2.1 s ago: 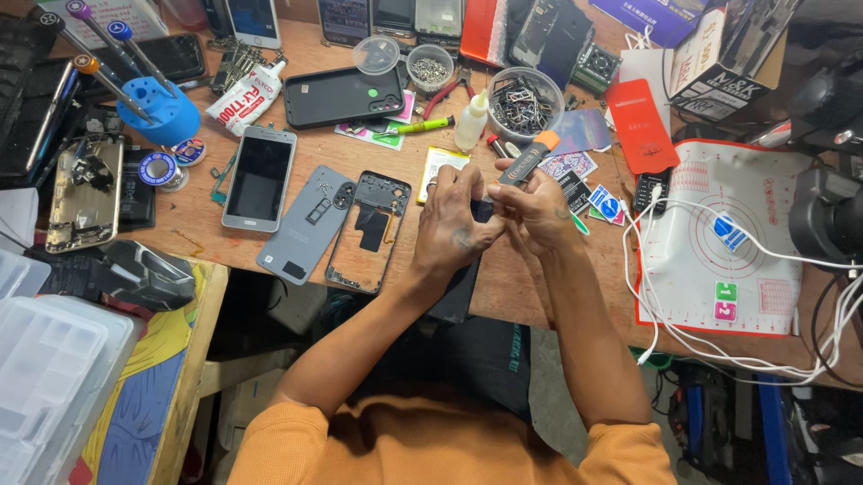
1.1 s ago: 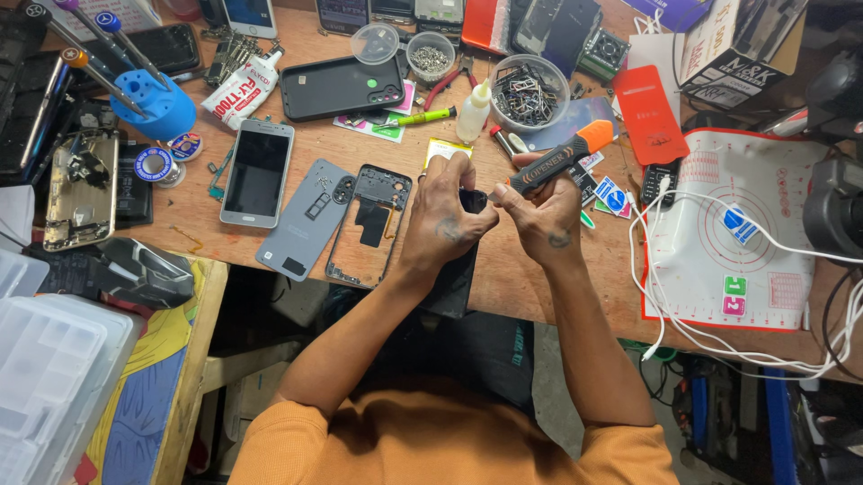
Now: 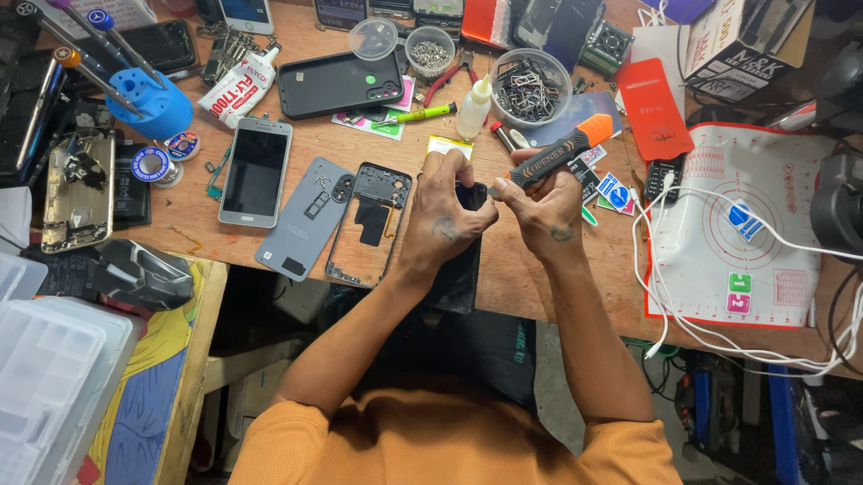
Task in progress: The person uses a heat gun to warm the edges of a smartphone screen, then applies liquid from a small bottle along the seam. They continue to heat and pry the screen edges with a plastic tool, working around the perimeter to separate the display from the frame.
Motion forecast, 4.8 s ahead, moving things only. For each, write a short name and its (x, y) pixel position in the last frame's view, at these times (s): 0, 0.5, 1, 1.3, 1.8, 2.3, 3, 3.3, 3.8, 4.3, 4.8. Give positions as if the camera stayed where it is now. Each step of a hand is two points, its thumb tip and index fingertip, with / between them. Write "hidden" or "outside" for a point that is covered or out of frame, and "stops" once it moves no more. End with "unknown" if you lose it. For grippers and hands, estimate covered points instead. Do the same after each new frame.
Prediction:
black and orange opener pry tool: (556, 154) (551, 161) (550, 148) (543, 146) (536, 141) (527, 140) (522, 142) (522, 142) (520, 141) (518, 143) (526, 142)
right hand: (498, 183)/(515, 156) (492, 182)/(513, 160) (496, 181)/(507, 157) (496, 181)/(503, 158) (491, 181)/(497, 157) (479, 179)/(486, 155) (482, 178)/(485, 157) (489, 171)/(490, 153) (487, 174)/(488, 154) (486, 173)/(485, 153) (478, 179)/(488, 154)

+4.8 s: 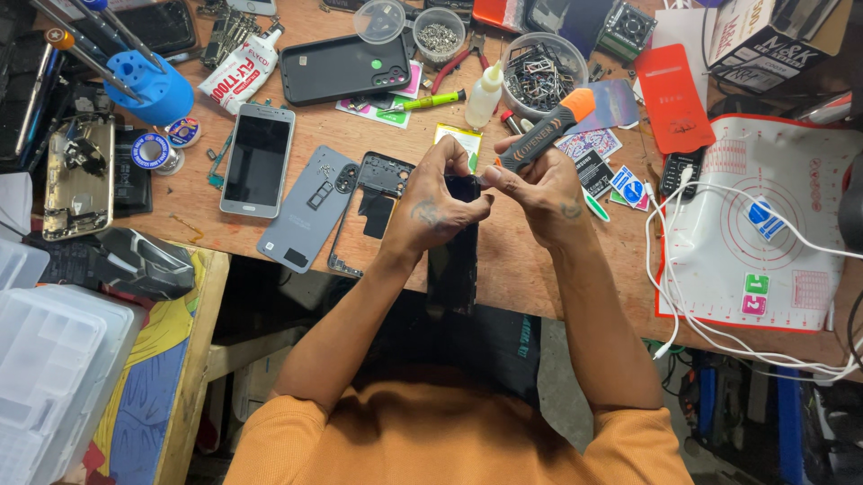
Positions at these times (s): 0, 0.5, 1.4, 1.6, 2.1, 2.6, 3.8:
black and orange opener pry tool: (542, 135) (564, 149) (557, 169) (562, 163) (536, 174) (537, 141) (532, 140)
right hand: (490, 174)/(500, 147) (493, 180)/(512, 156) (491, 187)/(510, 166) (492, 186)/(512, 164) (482, 188)/(499, 171) (480, 181)/(501, 160) (484, 188)/(494, 170)

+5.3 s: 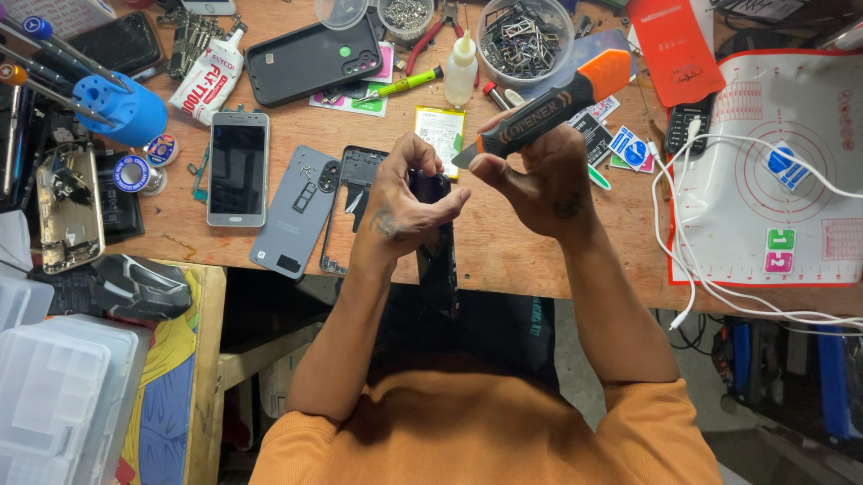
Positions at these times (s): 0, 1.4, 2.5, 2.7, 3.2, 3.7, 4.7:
black smartphone screen assembly: (437, 244) (424, 211) (423, 207) (422, 206) (423, 207) (424, 208) (437, 214)
black and orange opener pry tool: (545, 115) (542, 211) (504, 177) (497, 169) (490, 170) (482, 172) (505, 152)
left hand: (468, 192)/(431, 172) (425, 140)/(383, 155) (387, 150)/(380, 171) (387, 150)/(380, 171) (388, 153)/(381, 172) (394, 152)/(381, 171) (407, 153)/(392, 175)
right hand: (471, 168)/(489, 136) (467, 211)/(480, 194) (438, 186)/(451, 173) (436, 183)/(451, 166) (430, 183)/(442, 166) (429, 183)/(441, 166) (441, 176)/(456, 173)

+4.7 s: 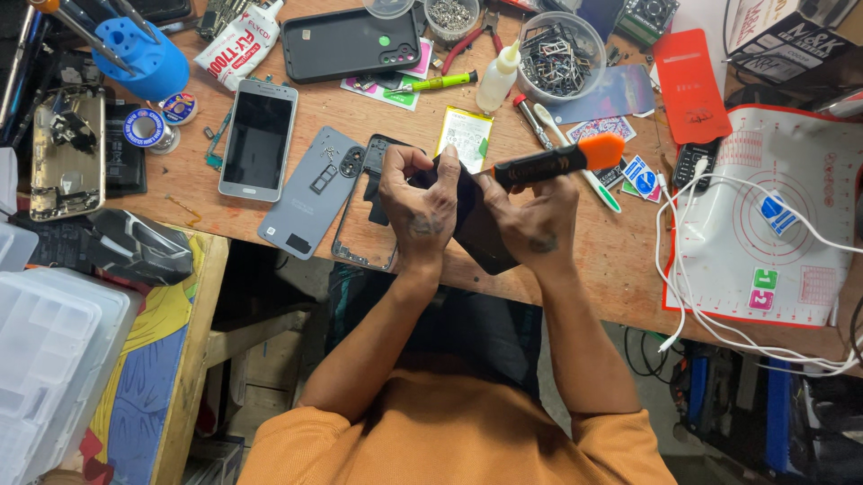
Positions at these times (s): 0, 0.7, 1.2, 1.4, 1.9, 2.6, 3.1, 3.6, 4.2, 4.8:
black smartphone screen assembly: (471, 213) (472, 214) (473, 211) (468, 207) (476, 208) (479, 212) (479, 212) (482, 217) (493, 222) (500, 225)
black and orange opener pry tool: (550, 162) (550, 158) (554, 164) (549, 177) (553, 158) (555, 147) (548, 144) (544, 147) (543, 140) (557, 156)
left hand: (451, 148)/(431, 168) (456, 152)/(439, 158) (453, 157)/(439, 158) (444, 164)/(436, 156) (467, 187)/(440, 158) (470, 185)/(437, 165) (458, 177)/(435, 164) (454, 188)/(439, 169) (489, 219)/(449, 169) (499, 219)/(454, 164)
right hand: (482, 176)/(496, 175) (487, 177)/(502, 174) (488, 178)/(504, 171) (484, 183)/(499, 175) (483, 176)/(500, 169) (483, 182)/(493, 164) (481, 178)/(490, 164) (477, 183)/(478, 172) (484, 179)/(486, 171) (494, 187)/(496, 178)

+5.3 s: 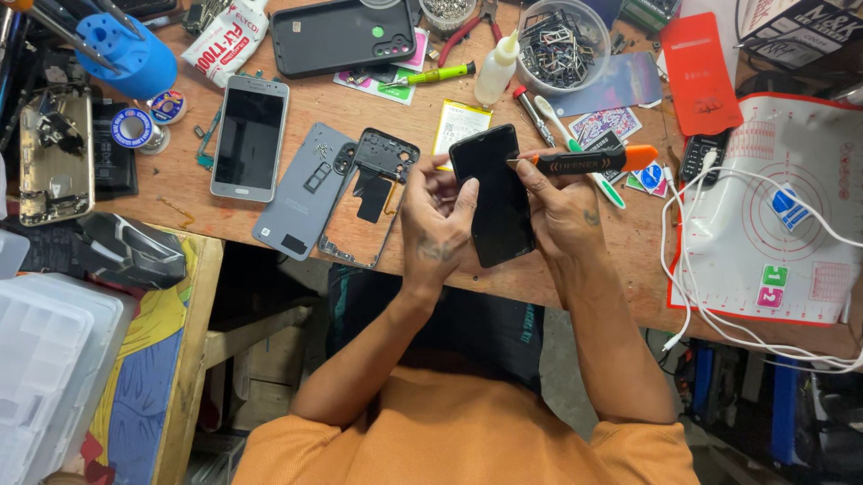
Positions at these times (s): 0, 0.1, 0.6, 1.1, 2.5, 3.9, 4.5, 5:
black smartphone screen assembly: (494, 197) (492, 198) (479, 199) (488, 209) (481, 217) (480, 212) stops
black and orange opener pry tool: (588, 162) (588, 170) (623, 175) (606, 161) (594, 149) (625, 199) (619, 176) (614, 173)
left hand: (476, 181)/(452, 155) (478, 182)/(466, 166) (517, 228)/(476, 154) (511, 240)/(496, 163) (502, 243)/(487, 169) (501, 242)/(482, 166) (500, 241)/(483, 162) (498, 242)/(487, 145)
right hand: (523, 168)/(528, 158) (524, 175)/(527, 165) (542, 180)/(556, 168) (528, 173)/(539, 161) (519, 176)/(526, 167) (540, 204)/(555, 194) (540, 200)/(550, 189) (548, 203)/(552, 189)

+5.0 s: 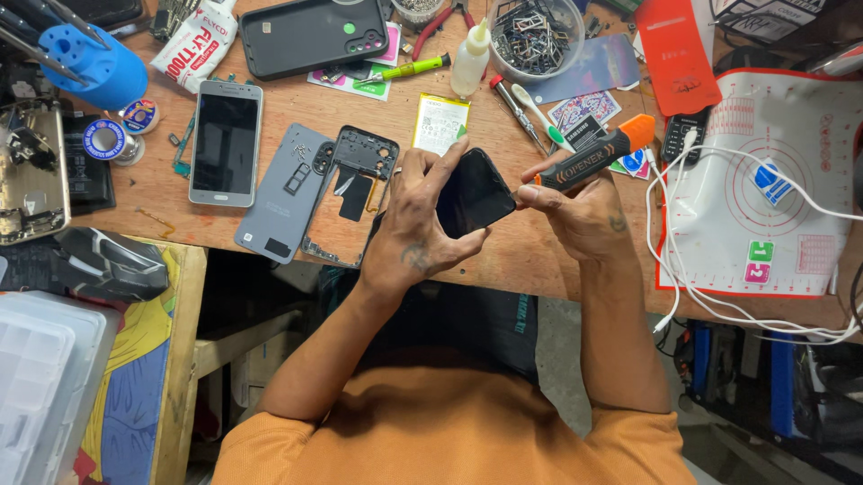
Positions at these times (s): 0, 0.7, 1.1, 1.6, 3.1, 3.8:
black smartphone screen assembly: (458, 202) (461, 197) (462, 196) (461, 195) (469, 184) (460, 191)
black and orange opener pry tool: (592, 158) (595, 150) (588, 147) (586, 146) (609, 160) (595, 140)
left hand: (480, 235)/(461, 137) (494, 220)/(469, 119) (492, 225)/(473, 124) (491, 223)/(473, 121) (512, 196)/(457, 123) (496, 194)/(447, 132)
right hand: (527, 192)/(532, 178) (520, 189)/(529, 174) (527, 187)/(529, 169) (528, 185)/(528, 167) (522, 162)/(528, 160) (508, 155)/(513, 155)

